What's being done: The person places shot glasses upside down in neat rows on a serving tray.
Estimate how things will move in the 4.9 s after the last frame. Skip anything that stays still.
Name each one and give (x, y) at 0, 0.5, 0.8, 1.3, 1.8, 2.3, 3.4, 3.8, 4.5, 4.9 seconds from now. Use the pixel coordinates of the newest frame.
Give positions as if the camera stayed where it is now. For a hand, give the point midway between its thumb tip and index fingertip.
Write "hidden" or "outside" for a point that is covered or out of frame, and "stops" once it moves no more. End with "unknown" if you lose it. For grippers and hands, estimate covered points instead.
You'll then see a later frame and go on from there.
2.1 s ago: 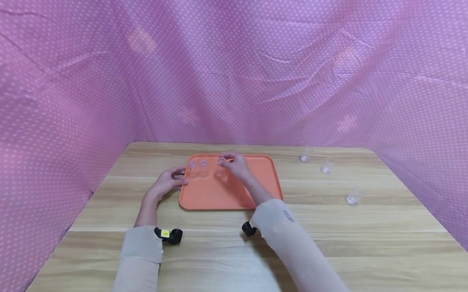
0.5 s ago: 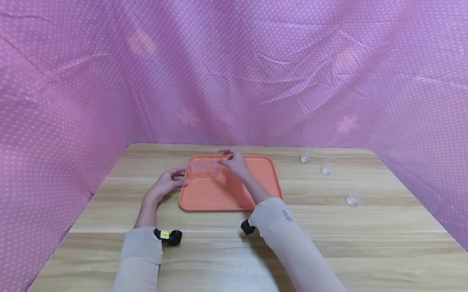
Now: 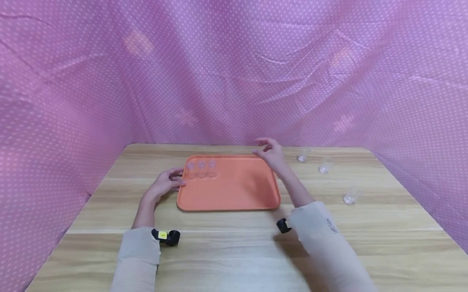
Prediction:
clear shot glass: (351, 196) (351, 196) (351, 196) (351, 196) (351, 196) (351, 196) (352, 196) (352, 196) (346, 189) (335, 180)
right hand: (251, 146) (300, 147) (335, 157) (358, 177) (355, 186) (348, 195) (346, 198) (345, 197) (339, 190) (329, 182)

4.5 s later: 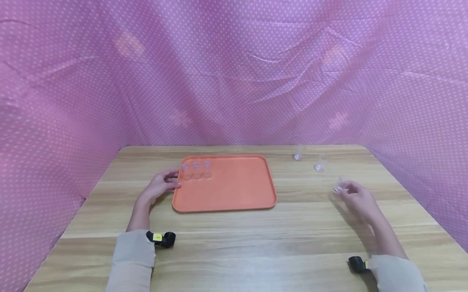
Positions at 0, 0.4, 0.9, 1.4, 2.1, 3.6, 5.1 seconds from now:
clear shot glass: (340, 186) (330, 178) (314, 168) (296, 163) (265, 161) (232, 164) (219, 164)
right hand: (334, 188) (323, 180) (307, 171) (289, 165) (261, 163) (227, 165) (213, 163)

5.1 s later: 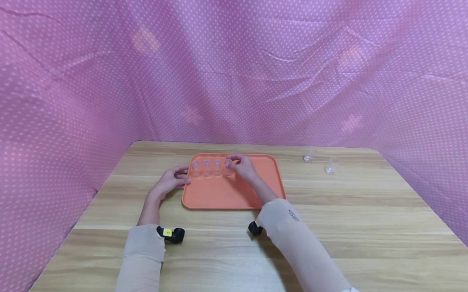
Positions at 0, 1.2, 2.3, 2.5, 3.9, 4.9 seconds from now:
right hand: (223, 161) (263, 147) (333, 152) (335, 155) (327, 171) (324, 168)

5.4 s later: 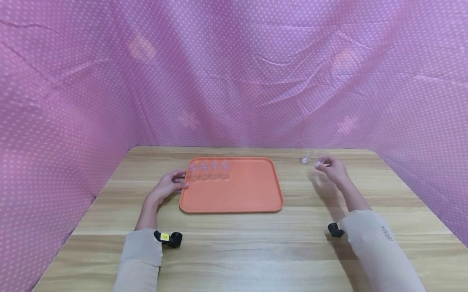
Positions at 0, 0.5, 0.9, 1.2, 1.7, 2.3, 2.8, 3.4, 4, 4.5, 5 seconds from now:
clear shot glass: (320, 162) (303, 157) (290, 155) (282, 155) (266, 156) (254, 158) (251, 159) (242, 160) (238, 164) stops
right hand: (314, 164) (298, 160) (285, 160) (277, 159) (261, 160) (248, 162) (246, 160) (236, 160) (231, 164) stops

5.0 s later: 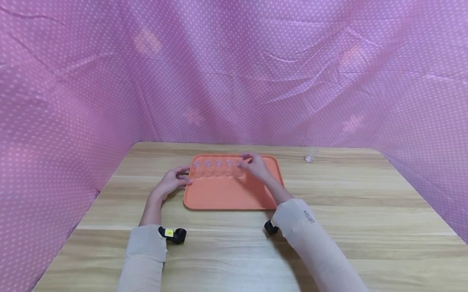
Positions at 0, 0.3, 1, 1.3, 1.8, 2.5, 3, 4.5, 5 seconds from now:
right hand: (235, 161) (245, 156) (293, 143) (309, 143) (315, 153) (308, 156) (306, 158) (306, 158) (301, 156)

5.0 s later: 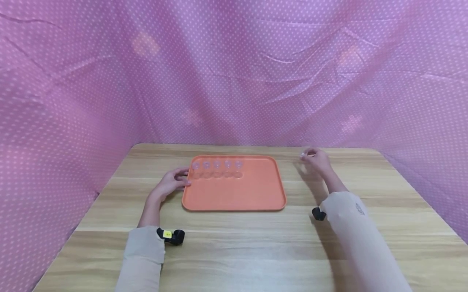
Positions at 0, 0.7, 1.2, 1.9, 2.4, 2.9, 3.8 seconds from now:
clear shot glass: (304, 152) (293, 153) (278, 153) (268, 155) (267, 154) (258, 158) (249, 163)
right hand: (300, 156) (289, 157) (275, 157) (264, 158) (262, 156) (252, 159) (244, 164)

